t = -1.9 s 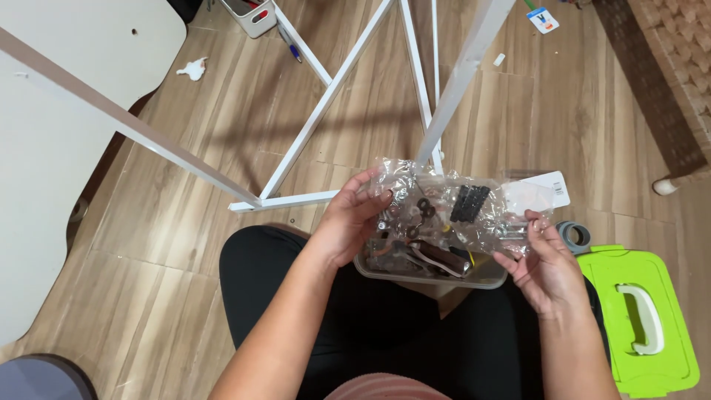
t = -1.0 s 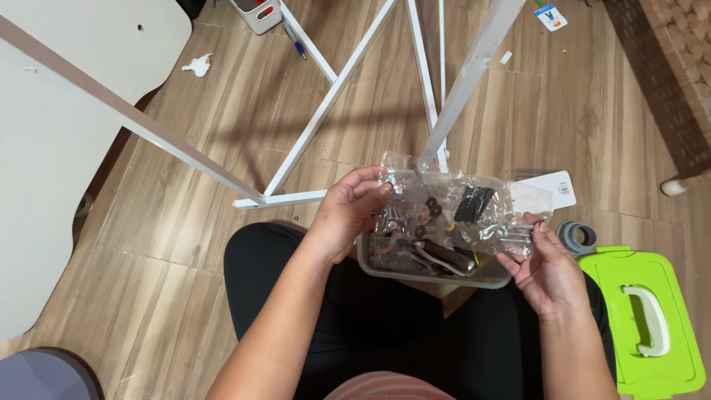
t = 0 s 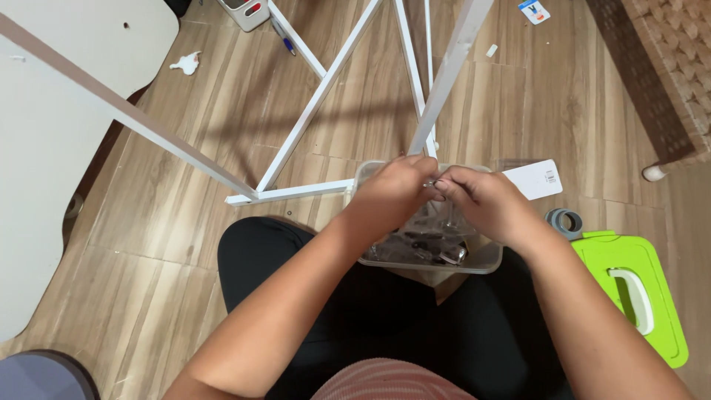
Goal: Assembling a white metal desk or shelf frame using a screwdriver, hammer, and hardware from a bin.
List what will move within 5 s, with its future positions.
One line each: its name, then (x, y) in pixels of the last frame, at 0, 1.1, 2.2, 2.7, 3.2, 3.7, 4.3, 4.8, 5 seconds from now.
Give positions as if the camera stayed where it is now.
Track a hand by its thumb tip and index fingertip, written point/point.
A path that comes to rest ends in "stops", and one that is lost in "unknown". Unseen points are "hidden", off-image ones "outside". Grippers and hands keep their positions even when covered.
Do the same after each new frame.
clear plastic hardware bag: (435, 213) (434, 212) (437, 193) (442, 191) (424, 199) (422, 200) (429, 203) (424, 224) (414, 232)
left hand: (442, 198)/(437, 177) (430, 214)/(425, 191) (423, 180)/(432, 164) (434, 178)/(439, 167) (419, 182)/(421, 173) (401, 189)/(403, 182) (410, 204)/(414, 193) (405, 217)/(405, 210) (399, 230)/(400, 220)
right hand: (443, 186)/(439, 189) (447, 198)/(437, 181) (447, 174)/(445, 155) (457, 172)/(459, 156) (446, 178)/(441, 159) (442, 189)/(440, 171) (441, 188)/(438, 170) (428, 212)/(422, 205) (425, 224)/(419, 211)

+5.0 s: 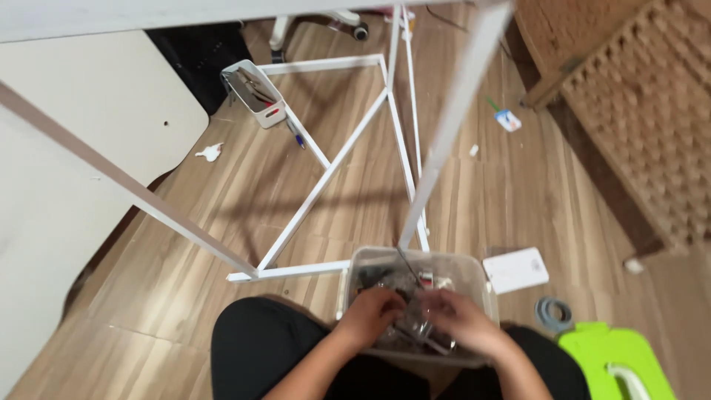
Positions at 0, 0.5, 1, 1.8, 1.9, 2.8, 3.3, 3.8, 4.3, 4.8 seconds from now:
clear plastic hardware bag: (416, 319) (413, 301) (407, 311) (398, 327) (399, 318) (408, 324) (386, 317) (365, 310) stops
clear plastic bin: (418, 304) (418, 304) (418, 304) (419, 330) (418, 327) (399, 312) stops
white metal frame: (331, 169) (331, 169) (337, 180) (330, 180) (330, 180) (330, 180) (330, 180) (346, 176) (399, 170) (389, 167)
left hand: (401, 317)/(402, 307) (406, 321)/(405, 314) (394, 290)/(398, 283) (376, 349)/(381, 341) (382, 341)/(386, 331) (344, 260)/(346, 246) (244, 260)/(226, 259) (275, 240)/(267, 243) (344, 214)/(332, 215) (304, 198)/(291, 201)
right hand: (426, 312)/(420, 298) (432, 263)/(443, 241) (428, 253)/(429, 240) (485, 310)/(483, 290) (485, 309)/(483, 289) (417, 340)/(413, 304) (422, 298)/(427, 257) (461, 195)/(464, 184) (551, 178)/(555, 172) (512, 190)/(518, 180)

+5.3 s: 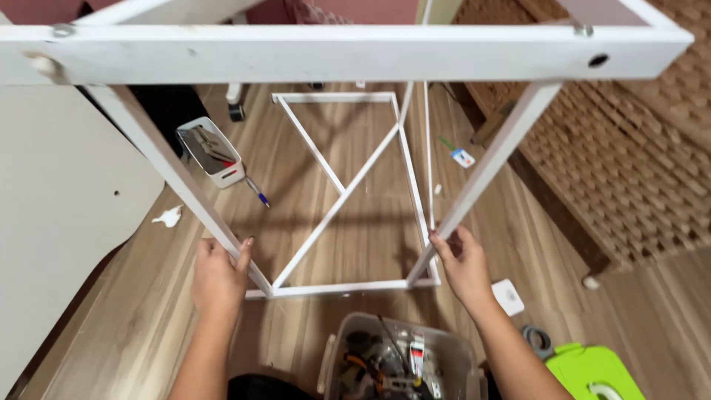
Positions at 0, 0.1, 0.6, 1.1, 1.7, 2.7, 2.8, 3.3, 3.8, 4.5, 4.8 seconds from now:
clear plastic hardware bag: (355, 363) (355, 363) (355, 363) (355, 363) hidden hidden hidden (365, 383) (368, 367) hidden hidden
clear plastic bin: (402, 361) (402, 361) (402, 361) (413, 370) (411, 373) (411, 373) (411, 373) (407, 371) (400, 371) (395, 372) (394, 369)
white metal frame: (344, 194) (350, 198) (306, 257) stops
long screwdriver with black and yellow handle: (400, 356) (400, 356) (400, 356) (415, 357) (496, 320) (533, 335) (526, 335) stops
orange and black pliers: (367, 370) (367, 370) (367, 370) (367, 370) (367, 370) (367, 370) (367, 370) (367, 370) (388, 342) (365, 351) (365, 351)
left hand: (252, 247)/(230, 248) (270, 246)/(225, 234) (379, 365)/(359, 336) (351, 353)/(333, 328) (390, 360)/(392, 350) (392, 381)/(378, 371) (388, 362)/(381, 351) (341, 343)/(346, 337) (333, 341)/(341, 334) (326, 340)/(337, 334) (326, 341)/(336, 335)
right hand: (435, 242)/(439, 229) (438, 244)/(457, 223) outside/(421, 372) outside/(425, 380) (484, 321)/(484, 317) (532, 326)/(535, 322) (497, 332)/(491, 320) outside/(383, 393) (390, 380)/(390, 361) (372, 395)/(362, 394) (361, 394)/(362, 383)

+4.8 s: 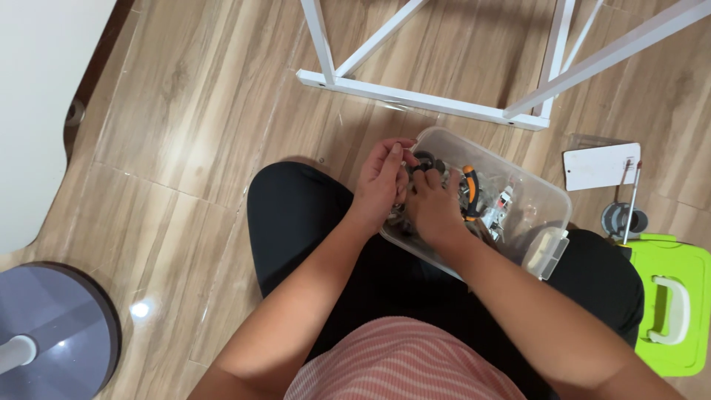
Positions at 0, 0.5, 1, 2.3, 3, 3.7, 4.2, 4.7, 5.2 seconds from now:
clear plastic bin: (475, 209) (476, 206) (460, 212) stops
silver bolt: hidden hidden (438, 197) (563, 214) (553, 214) (530, 211) (503, 211) (504, 225) (522, 234)
left hand: (398, 147)/(412, 143) (393, 146)/(407, 142) (411, 161)/(423, 160) (563, 226)/(573, 204) (523, 186)/(554, 175) (420, 130)/(453, 147) (395, 197)/(395, 186) (393, 201)/(394, 192) (405, 204)/(406, 193)
right hand: (412, 206)/(416, 196) (399, 211)/(409, 194) (448, 208)/(442, 195) (581, 211)/(548, 207) (608, 196)/(562, 230) (549, 205)/(536, 213) (519, 209)/(510, 199) (525, 233)/(514, 218) (534, 247)/(522, 222)

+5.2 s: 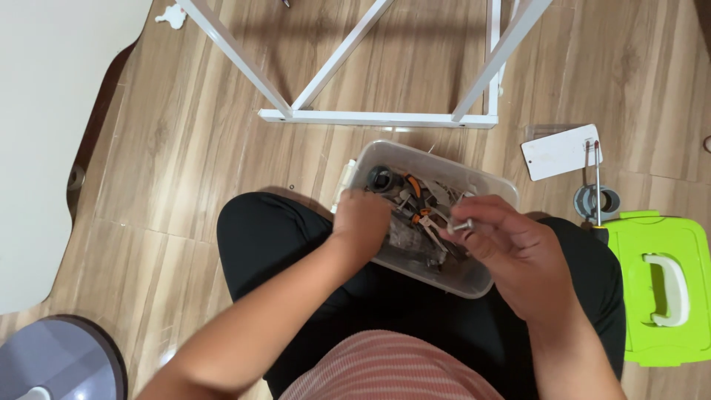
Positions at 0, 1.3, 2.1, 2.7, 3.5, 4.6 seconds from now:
orange and black pliers: (417, 202) (417, 202) (417, 202) (417, 202) (417, 202) (387, 220)
silver bolt: (460, 227) (449, 217) (428, 215) (413, 205) (398, 195) hidden
small metal nut: hidden (429, 221) (341, 196) (327, 187) (324, 179) (326, 181)
left hand: (376, 219)/(377, 209) (420, 227)/(430, 215) (338, 205)/(335, 198) (329, 195)/(329, 189) (325, 189)/(327, 186) (326, 190)/(329, 184)
right hand: (472, 237)/(459, 216) (461, 223)/(452, 206) (427, 205)/(419, 201) (356, 235)/(355, 226) (404, 201)/(395, 201) (399, 242)/(412, 200)

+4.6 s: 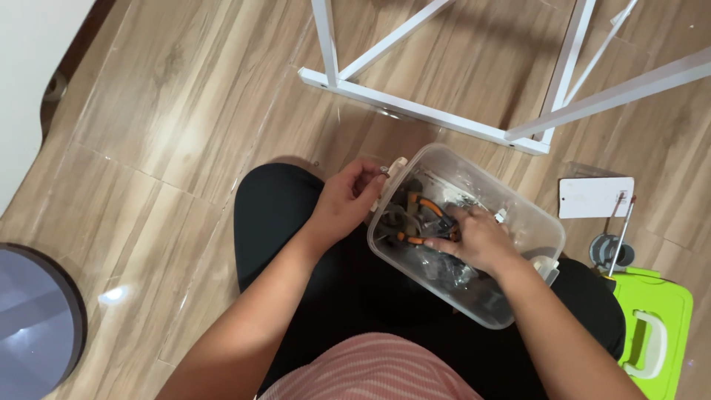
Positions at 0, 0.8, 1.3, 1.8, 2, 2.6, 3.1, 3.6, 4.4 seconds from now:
orange and black pliers: (428, 224) (430, 227) (466, 221) stops
silver bolt: hidden hidden hidden hidden hidden (494, 227) (512, 241) (530, 233) hidden
small metal nut: (384, 170) (386, 168) (383, 173) (383, 173) (387, 175) (390, 180) (432, 193) hidden hidden
left hand: (383, 181)/(385, 174) (384, 179)/(385, 176) (383, 183)/(384, 178) (382, 185)/(384, 179) (385, 186)/(387, 182) (391, 189)/(388, 182) (427, 200)/(422, 192) (425, 192)/(420, 187) (416, 203)/(418, 189)
right hand: (431, 249)/(451, 208) (447, 256)/(442, 219) (405, 186)/(415, 179) (404, 184)/(424, 184) (409, 183)/(417, 183) (498, 236)/(497, 210) (510, 247)/(527, 217) (538, 245)/(531, 216) (430, 246)/(449, 210)

